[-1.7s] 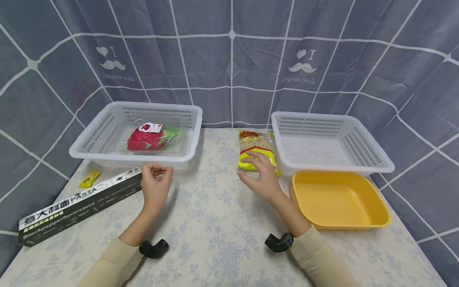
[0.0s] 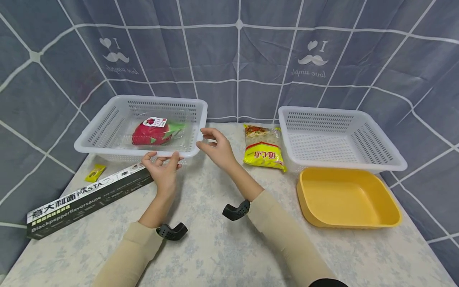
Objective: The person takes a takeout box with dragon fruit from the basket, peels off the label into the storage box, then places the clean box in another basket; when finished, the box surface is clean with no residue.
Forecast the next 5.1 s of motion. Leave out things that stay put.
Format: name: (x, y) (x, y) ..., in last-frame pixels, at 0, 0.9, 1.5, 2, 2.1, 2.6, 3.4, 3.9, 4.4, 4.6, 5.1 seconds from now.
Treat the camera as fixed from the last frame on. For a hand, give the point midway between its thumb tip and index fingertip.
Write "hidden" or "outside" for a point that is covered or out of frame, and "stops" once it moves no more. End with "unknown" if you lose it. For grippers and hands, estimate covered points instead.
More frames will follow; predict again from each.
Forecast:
clear plastic takeout box with dragon fruit: (156, 132) (156, 132) (156, 132) (156, 131) (155, 131) (150, 130) (148, 131) (145, 122) (144, 116) (146, 113) (157, 112)
white label sticker with dragon fruit picture: (155, 122) (155, 122) (155, 122) (154, 121) (154, 121) (146, 122) (145, 121) (143, 113) (142, 106) (143, 103) (155, 102)
right hand: (196, 136) (181, 114) (182, 119) (181, 124) (180, 126) (168, 129) (173, 122) (174, 118) (178, 109) (181, 107) (195, 105)

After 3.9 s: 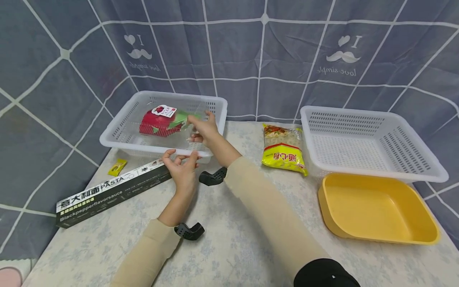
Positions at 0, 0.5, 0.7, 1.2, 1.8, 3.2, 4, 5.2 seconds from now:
clear plastic takeout box with dragon fruit: (166, 120) (166, 115) (168, 112) (179, 111) (200, 110) (262, 120) (270, 153) (264, 198)
white label sticker with dragon fruit picture: (164, 111) (164, 105) (166, 101) (177, 100) (200, 98) (264, 110) (272, 142) (263, 189)
right hand: (194, 116) (199, 107) (202, 105) (216, 104) (240, 105) (307, 120) (314, 150) (302, 193)

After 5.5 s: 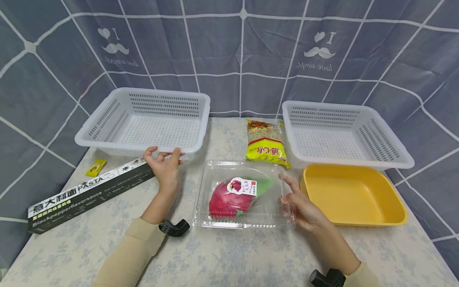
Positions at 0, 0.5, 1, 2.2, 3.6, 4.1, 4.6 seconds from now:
left hand: (163, 147) (164, 148) (165, 151) (204, 189) stops
right hand: (279, 189) (278, 192) (279, 193) (279, 194) (260, 194) (252, 189) (251, 190)

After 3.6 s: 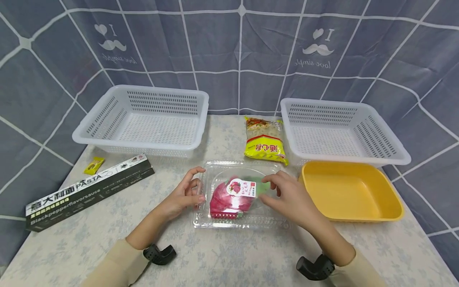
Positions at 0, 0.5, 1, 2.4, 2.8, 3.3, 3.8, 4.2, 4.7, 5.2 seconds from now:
white label sticker with dragon fruit picture: (242, 188) (241, 188) (241, 188) (241, 188) (241, 188) (244, 185) (254, 179) (267, 175) (280, 174) (292, 173)
right hand: (259, 191) (251, 186) (251, 187) (250, 184) (251, 184) (254, 182) (263, 177) (273, 173) (286, 173) (300, 171)

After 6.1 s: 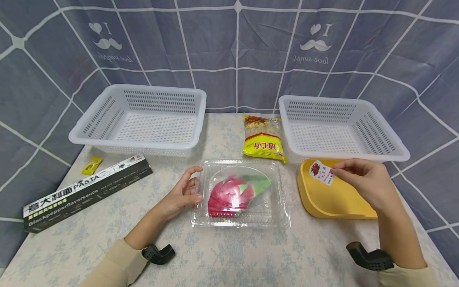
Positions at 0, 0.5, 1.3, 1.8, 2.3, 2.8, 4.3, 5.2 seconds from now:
clear plastic takeout box with dragon fruit: (241, 193) (241, 193) (241, 192) (241, 192) (242, 192) (242, 192) (240, 190) (254, 162)
white label sticker with dragon fruit picture: (321, 173) (338, 178) (343, 191) (342, 193) (338, 193) stops
left hand: (201, 184) (201, 184) (200, 184) (201, 184) (201, 183) (203, 183) (199, 190) (210, 162)
right hand: (332, 172) (348, 177) (352, 187) (354, 191) (351, 189) (351, 181) (373, 154) (367, 154)

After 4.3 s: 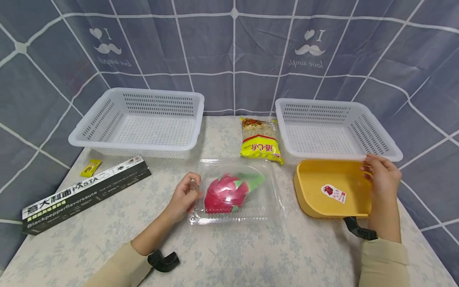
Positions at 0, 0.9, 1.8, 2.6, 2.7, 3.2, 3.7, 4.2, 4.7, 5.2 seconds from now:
clear plastic takeout box with dragon fruit: (237, 191) (251, 163) (286, 137) (310, 121) (312, 120) (320, 122) (332, 118) (334, 124) (332, 132) (329, 133)
left hand: (198, 190) (208, 162) (242, 133) (268, 109) (272, 108) (279, 112) (293, 109) (302, 114) (303, 121) (307, 122)

